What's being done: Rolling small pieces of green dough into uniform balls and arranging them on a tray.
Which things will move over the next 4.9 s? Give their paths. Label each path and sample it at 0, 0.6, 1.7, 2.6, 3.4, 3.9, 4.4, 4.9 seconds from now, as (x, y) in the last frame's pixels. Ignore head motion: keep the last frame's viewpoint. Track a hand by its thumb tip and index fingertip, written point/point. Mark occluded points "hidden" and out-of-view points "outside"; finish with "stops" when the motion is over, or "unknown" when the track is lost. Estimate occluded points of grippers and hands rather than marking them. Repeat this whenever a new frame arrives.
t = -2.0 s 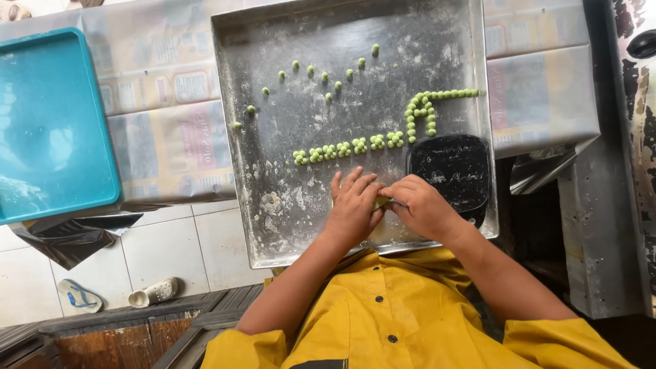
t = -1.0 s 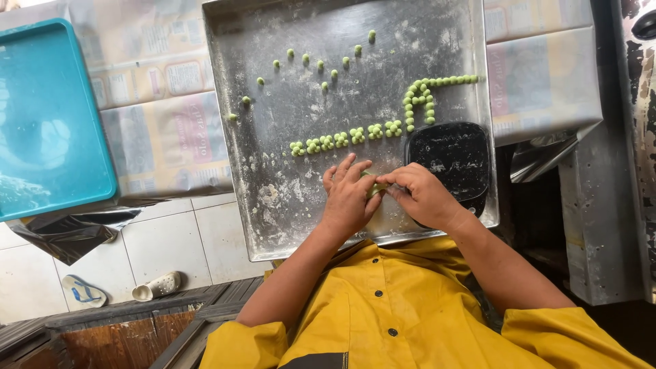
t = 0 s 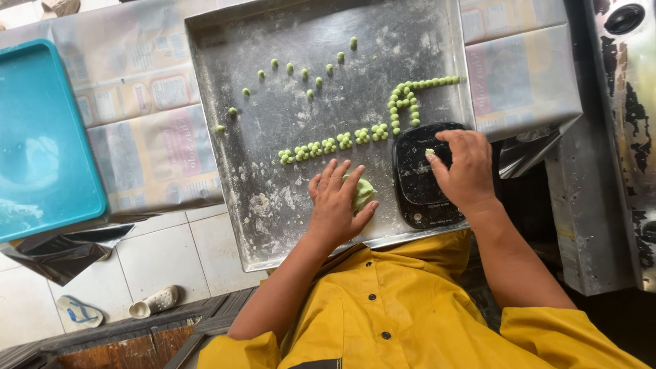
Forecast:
small green dough ball: (429, 153) hidden hidden hidden hidden (361, 214) (355, 211) (350, 209)
left hand: (377, 204)/(363, 171) (354, 163)/(373, 146) (340, 161)/(369, 167) (287, 216)/(319, 132) (297, 174)/(340, 141) (315, 154)/(372, 134) (309, 187)/(342, 153) (320, 157)/(357, 123)
right hand: (434, 157)/(438, 138) (370, 186)/(371, 189) (323, 235)/(328, 162) (332, 182)/(363, 117) (329, 299)/(324, 219) (411, 198)/(372, 117) (312, 191)/(337, 148) (387, 211)/(355, 121)

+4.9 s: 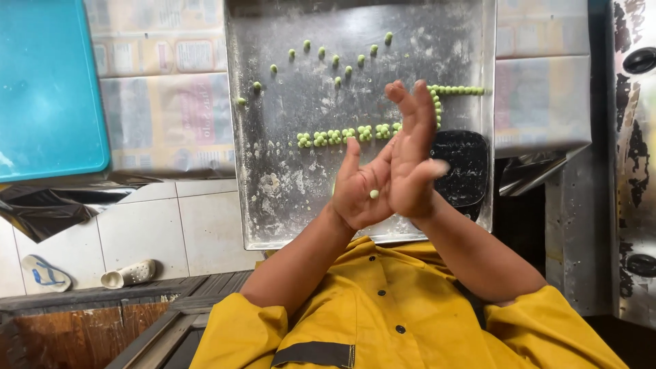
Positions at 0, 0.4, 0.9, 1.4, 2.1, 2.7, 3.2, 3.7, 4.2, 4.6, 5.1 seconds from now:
small green dough ball: (374, 194) (376, 192) (379, 190) hidden hidden (369, 186) (368, 189) (394, 114) (416, 48) (406, 25) (407, 22)
left hand: (353, 138)/(398, 109) (330, 148)/(391, 115) (345, 133)/(412, 125) (349, 138)/(421, 137) (339, 145)/(412, 140) (333, 134)/(406, 130) (334, 138)/(401, 133) (331, 139)/(395, 134) (386, 191)/(390, 167) (392, 211)/(391, 187) (389, 209)/(389, 185)
right hand: (429, 196)/(410, 102) (352, 201)/(369, 120) (406, 210)/(406, 119) (353, 190)/(380, 113) (383, 204)/(384, 118) (443, 151)/(420, 102) (375, 194)/(369, 184) (368, 193)/(362, 183) (418, 53)/(418, 49) (415, 25)/(407, 19) (420, 21)/(406, 15)

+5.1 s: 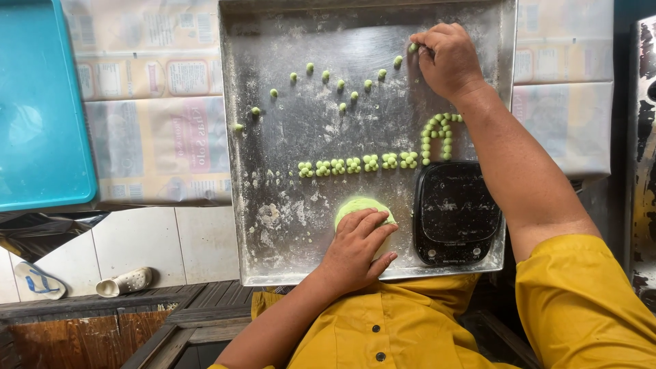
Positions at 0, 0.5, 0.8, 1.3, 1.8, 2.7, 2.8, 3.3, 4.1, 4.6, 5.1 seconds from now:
small green dough ball: hidden hidden hidden hidden hidden hidden hidden hidden hidden (456, 203) (443, 222)
left hand: (395, 255)/(395, 227) (395, 254)/(394, 228) (392, 249)/(392, 225) (386, 242)/(382, 198) (386, 237)/(384, 210) (385, 233)/(387, 216) (385, 233)/(386, 216) (391, 228)/(390, 217) (388, 226)/(389, 213) (399, 240)/(398, 206) (427, 251)/(429, 233)
right hand: (428, 47)/(412, 40) (418, 46)/(413, 42) (434, 44)/(427, 48) (383, 235)/(384, 214) (394, 235)/(391, 217) (400, 225)/(399, 218) (406, 227)/(403, 220) (403, 226)/(399, 223) (399, 230)/(398, 222) (459, 207)/(466, 195) (443, 225)/(447, 222)

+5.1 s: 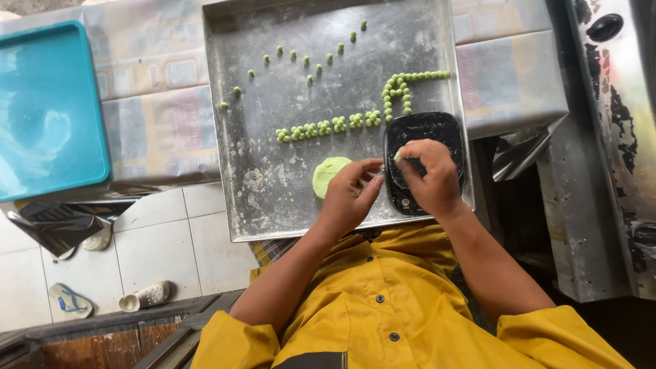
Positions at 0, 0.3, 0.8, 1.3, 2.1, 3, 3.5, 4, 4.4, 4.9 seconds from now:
small green dough ball: (398, 157) (378, 178) (417, 154) (422, 143) (366, 187) hidden hidden hidden hidden hidden
left hand: (382, 179)/(383, 164) (374, 178)/(374, 171) (338, 177)/(338, 174) (337, 185)/(336, 168) (366, 188)/(363, 182) (327, 176)/(396, 159) (301, 189)/(347, 119) (297, 247)/(312, 168) (282, 207)/(312, 134) (283, 153)/(331, 110)
right hand: (399, 160)/(401, 155) (378, 181)/(374, 173) (419, 160)/(416, 151) (419, 148)/(418, 142) (372, 192)/(368, 182) (338, 297)/(301, 239) (296, 231)/(314, 163) (290, 248)/(299, 180) (291, 238)/(280, 165) (285, 229)/(265, 167)

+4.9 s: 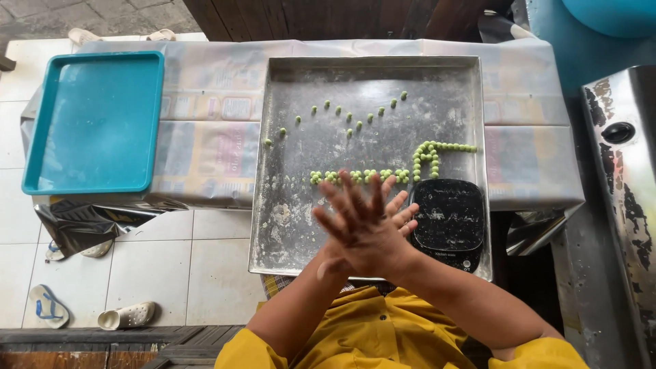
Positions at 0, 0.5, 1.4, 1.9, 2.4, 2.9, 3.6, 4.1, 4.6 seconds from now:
small green dough ball: hidden hidden hidden hidden (374, 226) (364, 219) (350, 210) (351, 209) (420, 106)
left hand: (328, 198)/(376, 167) (314, 183)/(375, 165) (343, 178)/(378, 154) (344, 180)/(386, 165) (365, 176)/(380, 149) (344, 181)/(392, 173) (309, 169)/(372, 155) (314, 169)/(374, 160) (389, 247)/(390, 226)
right hand: (316, 268)/(314, 208) (333, 259)/(334, 186) (354, 229)/(357, 152) (331, 265)/(322, 206) (418, 203)/(399, 132) (333, 252)/(333, 183) (395, 191)/(381, 184) (353, 208)/(352, 200) (420, 111)/(422, 105)

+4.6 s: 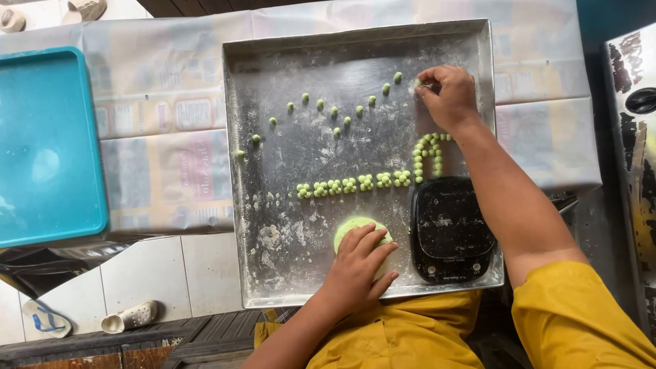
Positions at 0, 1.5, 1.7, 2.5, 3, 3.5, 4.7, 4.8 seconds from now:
left hand: (396, 273)/(395, 245) (393, 268)/(393, 244) (393, 268)/(393, 244) (392, 268)/(393, 244) (392, 268)/(393, 244) (392, 268)/(393, 244) (383, 260)/(376, 220) (382, 260)/(381, 223)
right hand: (418, 89)/(420, 81) (418, 84)/(417, 84) (419, 84)/(418, 83) (421, 85)/(415, 83) (423, 85)/(415, 82) (422, 90)/(415, 84) (379, 256)/(382, 232) (380, 254)/(381, 233)

